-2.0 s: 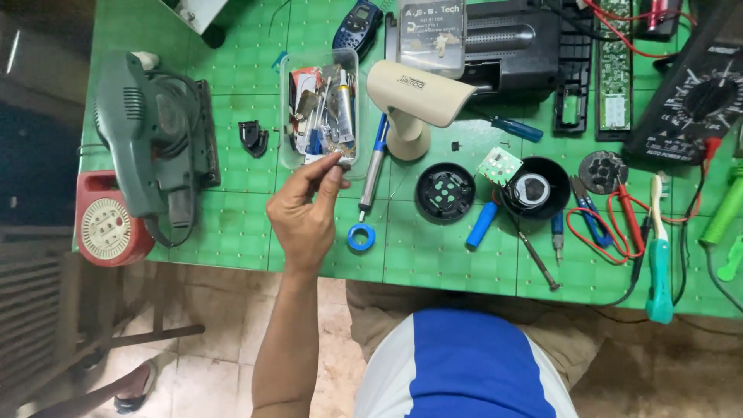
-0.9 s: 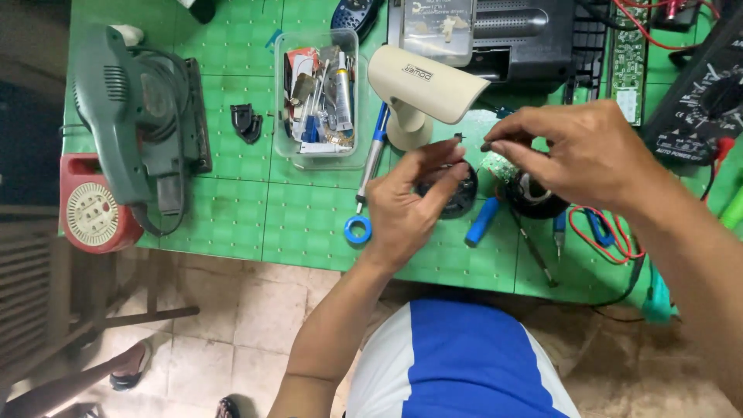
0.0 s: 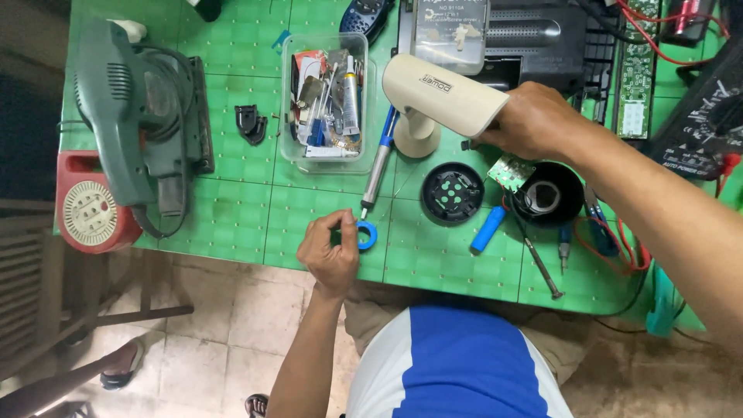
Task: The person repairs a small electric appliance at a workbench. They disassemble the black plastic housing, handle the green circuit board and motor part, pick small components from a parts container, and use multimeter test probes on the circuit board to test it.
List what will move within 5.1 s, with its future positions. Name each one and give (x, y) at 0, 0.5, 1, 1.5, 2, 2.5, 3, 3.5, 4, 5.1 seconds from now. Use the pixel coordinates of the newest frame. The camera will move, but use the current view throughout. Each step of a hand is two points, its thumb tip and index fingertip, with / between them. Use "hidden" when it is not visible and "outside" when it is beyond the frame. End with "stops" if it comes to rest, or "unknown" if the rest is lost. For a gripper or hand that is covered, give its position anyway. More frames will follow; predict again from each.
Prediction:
cream desk lamp: (439, 101) (439, 101) (439, 101) (439, 101) (439, 101) (431, 94) (403, 87) (403, 83) stops
small dark metal component: (474, 144) (481, 144) (427, 228) (421, 226) (421, 226) (421, 226) (421, 226) (421, 226) hidden hidden
blue and silver desoldering pump: (380, 160) (380, 160) (380, 160) (380, 160) (380, 160) (376, 177) (374, 188) (373, 162) stops
left hand: (345, 211)/(348, 215) (351, 219)/(352, 218) (394, 234)/(376, 216) (387, 231)/(372, 217) (412, 180)/(370, 138) (422, 118)/(395, 123) (404, 113)/(376, 116) (406, 118)/(371, 96) (452, 206)/(443, 201) (467, 197)/(463, 191)
right hand: (472, 137)/(495, 137) (493, 146)/(490, 135) (435, 238)/(436, 241) (433, 259)/(435, 256) (438, 281)/(443, 279) (441, 278)/(445, 276) (442, 277)/(444, 274) (442, 276)/(446, 275) (444, 284)/(447, 282) (452, 281)/(454, 281)

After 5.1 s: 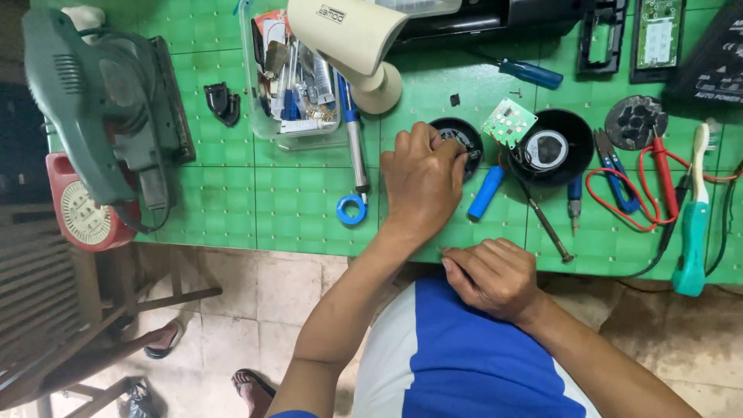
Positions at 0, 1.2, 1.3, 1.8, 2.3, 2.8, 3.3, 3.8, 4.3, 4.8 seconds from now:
square green circuit board: (509, 122) (509, 122) (509, 122) (509, 122) (514, 123) (519, 121) (533, 117) (529, 115) stops
left hand: (460, 161)/(455, 155) (468, 196)/(465, 195) (470, 197)/(466, 195) (472, 192)/(468, 190) (492, 134)/(500, 120) (527, 125)/(531, 116) (526, 116)/(521, 124) (534, 122)/(524, 124) (534, 125)/(519, 126) (525, 131)/(517, 127)
right hand: (444, 256)/(447, 255) (486, 193)/(489, 180) (484, 193)/(486, 181) (489, 186)/(489, 182) (524, 143)/(527, 139) (551, 111)/(542, 127) (554, 107)/(548, 128) (552, 110)/(546, 128) (549, 112)/(543, 131) (547, 114)/(545, 137)

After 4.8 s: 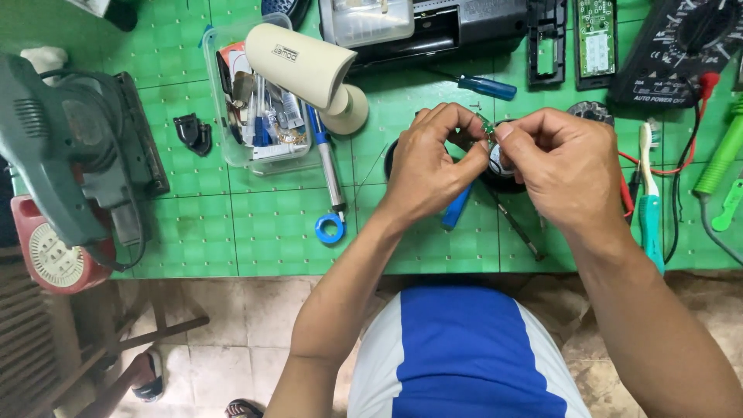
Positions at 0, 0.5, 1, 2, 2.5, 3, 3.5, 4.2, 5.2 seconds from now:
tiny green connector board: hidden (507, 124) (503, 109) (477, 98) (475, 103) (474, 108) hidden hidden (481, 92)
left hand: (484, 144)/(477, 142) (458, 146)/(478, 119) (439, 137)/(466, 115) (447, 114)/(467, 97) (454, 117)/(471, 97) (451, 139)/(474, 121) (461, 141)/(460, 139) (466, 138)/(466, 139) (453, 110)/(456, 115)
right hand: (503, 127)/(503, 148) (513, 125)/(509, 145) (515, 104)/(510, 124) (490, 89)/(488, 111) (547, 106)/(534, 117) (510, 173)/(503, 161) (503, 167)/(499, 153) (499, 169)/(496, 157) (500, 168)/(496, 149)

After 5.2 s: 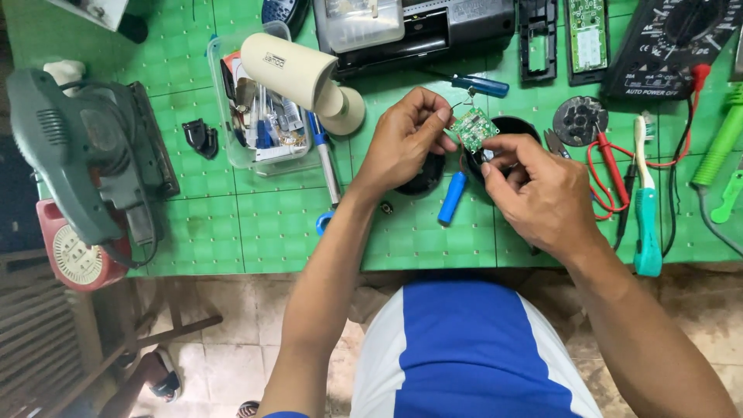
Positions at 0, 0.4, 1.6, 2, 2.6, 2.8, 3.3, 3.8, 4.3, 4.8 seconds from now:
square green circuit board: (474, 130) (478, 128) (496, 136) (500, 142) (483, 129) (481, 130) stops
tiny green connector board: (472, 91) (468, 85) (495, 81) (499, 86) (478, 84) (472, 83) (457, 82) (457, 78) (458, 78) (455, 91)
left hand: (445, 110)/(448, 114) (446, 105)/(451, 107) (476, 103)/(479, 104) (480, 108)/(480, 111) (467, 95)/(481, 103) (454, 101)/(473, 104) (455, 95)/(464, 95) (458, 84)/(466, 91) (459, 81)/(467, 91) (443, 71)/(459, 104)
right hand: (492, 165)/(486, 146) (488, 168)/(484, 157) (522, 134)/(516, 109) (524, 142)/(520, 121) (515, 143)/(516, 114) (515, 140)/(515, 116) (518, 137)/(515, 123) (518, 135)/(514, 125) (518, 135)/(514, 125) (524, 135)/(520, 126)

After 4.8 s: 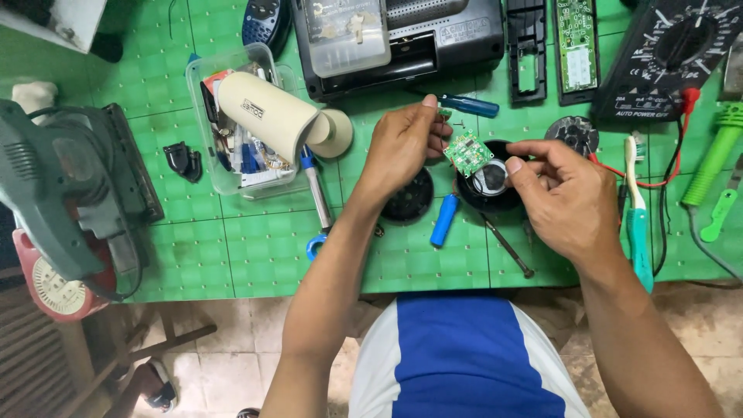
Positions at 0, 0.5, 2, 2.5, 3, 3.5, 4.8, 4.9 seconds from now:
tiny green connector board: (445, 114) hidden (435, 113) (434, 114) (432, 117) stops
black digital multimeter: (668, 44) (668, 44) (685, 9) (701, 14) (705, 14) (709, 13) (687, 29) (693, 19)
left hand: (433, 96)/(449, 126) (425, 103)/(434, 96) (436, 124)/(412, 80) (435, 123)/(413, 80) (434, 125)/(411, 80) (432, 128)/(410, 84) (434, 131)/(429, 110) (433, 131)/(429, 114)
right hand: (516, 163)/(512, 152) (532, 169)/(528, 157) (668, 37)/(686, 55) (693, 45)/(708, 65) (678, 57)/(711, 53) (709, 43)/(701, 56) (668, 50)/(708, 45) (670, 50)/(712, 48)

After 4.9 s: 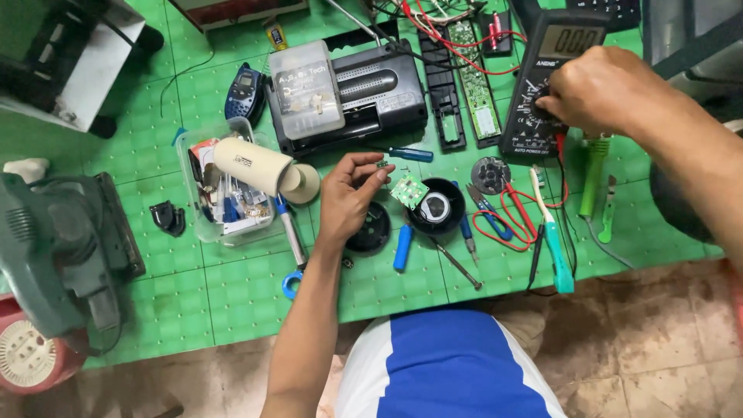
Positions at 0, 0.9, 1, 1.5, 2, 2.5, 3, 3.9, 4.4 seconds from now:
black test probe: (536, 252) (536, 252) (536, 252) (536, 252) (536, 252) (540, 239) (529, 243) (491, 229) (533, 213)
right hand: (545, 105)/(572, 102) (544, 94)/(563, 106) (544, 95)/(562, 107) (613, 133)/(614, 149) (549, 268)/(565, 268) (540, 259)/(552, 261) (530, 263)/(535, 259) (471, 237)/(491, 231) (518, 214)/(533, 210)

